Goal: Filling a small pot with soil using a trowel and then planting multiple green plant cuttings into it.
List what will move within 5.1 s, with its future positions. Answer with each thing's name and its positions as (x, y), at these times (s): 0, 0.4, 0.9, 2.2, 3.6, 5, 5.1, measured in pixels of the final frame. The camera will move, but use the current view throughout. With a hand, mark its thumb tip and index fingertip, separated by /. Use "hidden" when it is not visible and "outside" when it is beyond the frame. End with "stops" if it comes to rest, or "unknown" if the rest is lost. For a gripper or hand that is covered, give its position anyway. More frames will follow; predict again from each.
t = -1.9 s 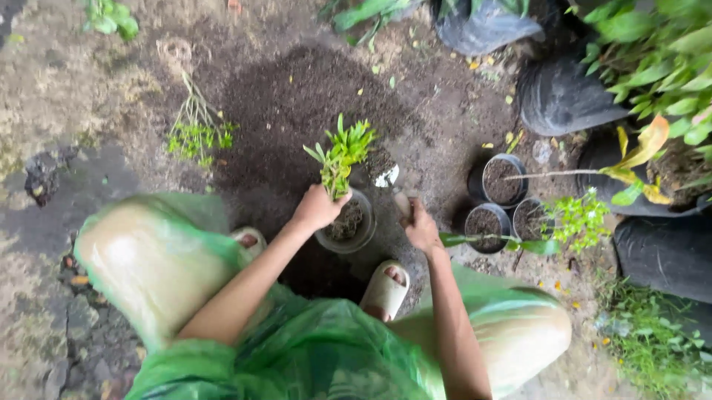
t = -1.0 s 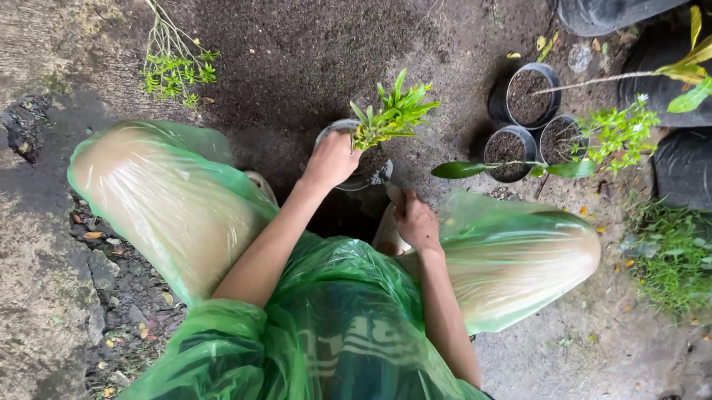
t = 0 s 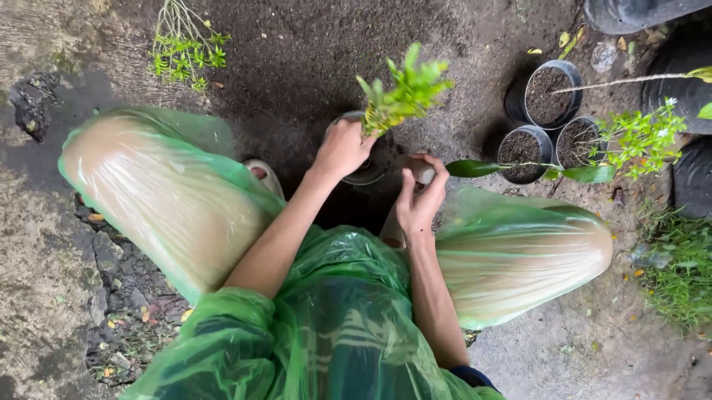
small hand trowel: (409, 168) (410, 166) (407, 161) (386, 105) (393, 180) (408, 151) (409, 151)
leafy plant cutting with narrow yellow-green leaves: (395, 98) (391, 94) (382, 87) (362, 109) (369, 61) (376, 74) (376, 76)
left hand: (376, 131)/(367, 138) (371, 129)/(367, 133) (374, 129)/(371, 137) (375, 122)/(361, 143) (364, 112)/(355, 124) (375, 122)/(363, 133) (376, 122)/(364, 134)
right hand: (404, 168)/(426, 155) (402, 170)/(422, 159) (397, 166)/(416, 151) (387, 114)/(388, 111) (411, 200)/(414, 199) (394, 151)/(407, 152) (393, 152)/(407, 151)

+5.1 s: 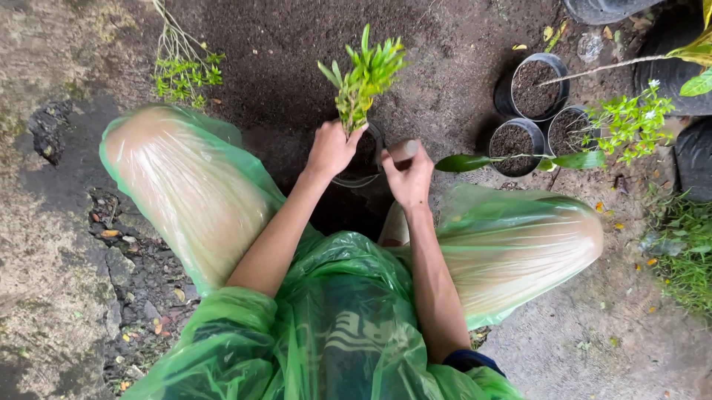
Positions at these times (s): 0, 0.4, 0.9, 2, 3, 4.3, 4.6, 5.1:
small hand trowel: (397, 152) (396, 149) (391, 149) (388, 149) (393, 155) (402, 156) (406, 153) (412, 151)
leafy plant cutting with narrow yellow-green leaves: (359, 84) (363, 93) (367, 87) (361, 83) (368, 81) (400, 108) (407, 117) (411, 118)
left hand: (363, 128)/(353, 140) (362, 131)/(353, 140) (364, 128)/(354, 138) (362, 127)/(354, 134) (361, 127)/(354, 136) (386, 144)/(377, 138) (381, 144)/(381, 128) (373, 149)/(369, 133)
right hand: (382, 154)/(396, 152) (381, 148)/(394, 144) (374, 148)/(392, 150) (372, 143)/(390, 148) (377, 152)/(388, 142) (393, 161)/(410, 142) (398, 154)/(419, 139) (401, 151)/(418, 140)

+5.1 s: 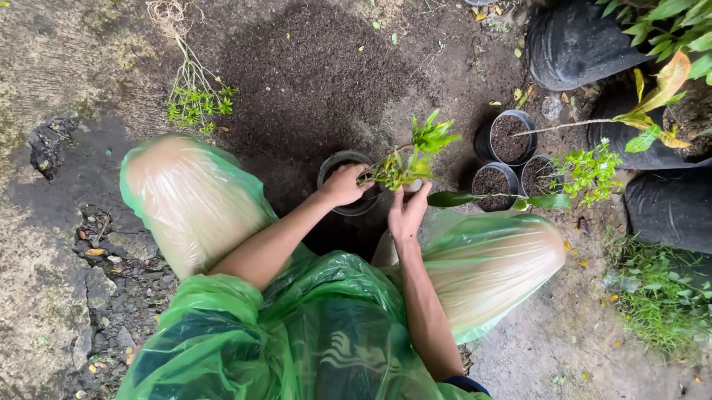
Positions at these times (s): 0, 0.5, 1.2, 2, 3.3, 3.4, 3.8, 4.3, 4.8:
small hand trowel: (408, 187) (412, 186) (414, 188) (397, 189) (392, 195) stops
leafy plant cutting with narrow yellow-green leaves: (407, 159) (390, 136) (383, 146) (382, 125) (394, 122) (397, 127) (396, 123) (397, 123) (402, 126)
right hand: (398, 186)/(414, 178) (405, 182)/(424, 176) (402, 182)/(419, 175) (389, 184)/(404, 178) (383, 185)/(402, 186) (376, 188)/(396, 188) (381, 198)/(395, 191) (378, 191)/(395, 195) (379, 191)/(397, 191)

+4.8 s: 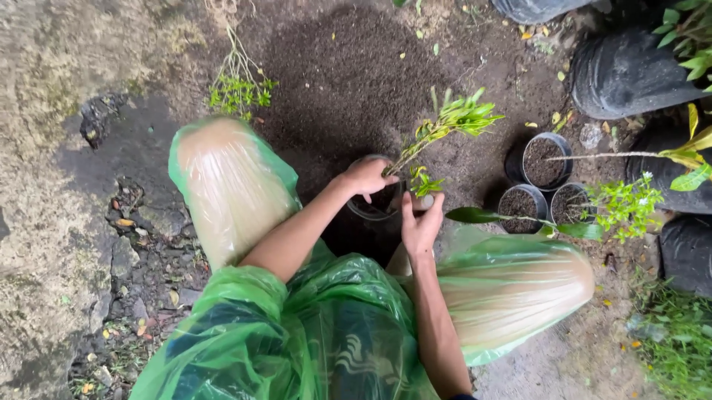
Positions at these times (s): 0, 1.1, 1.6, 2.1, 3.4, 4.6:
leafy plant cutting with narrow yellow-green leaves: (433, 132) (430, 134) (427, 154) (414, 148) (409, 129) (411, 139)

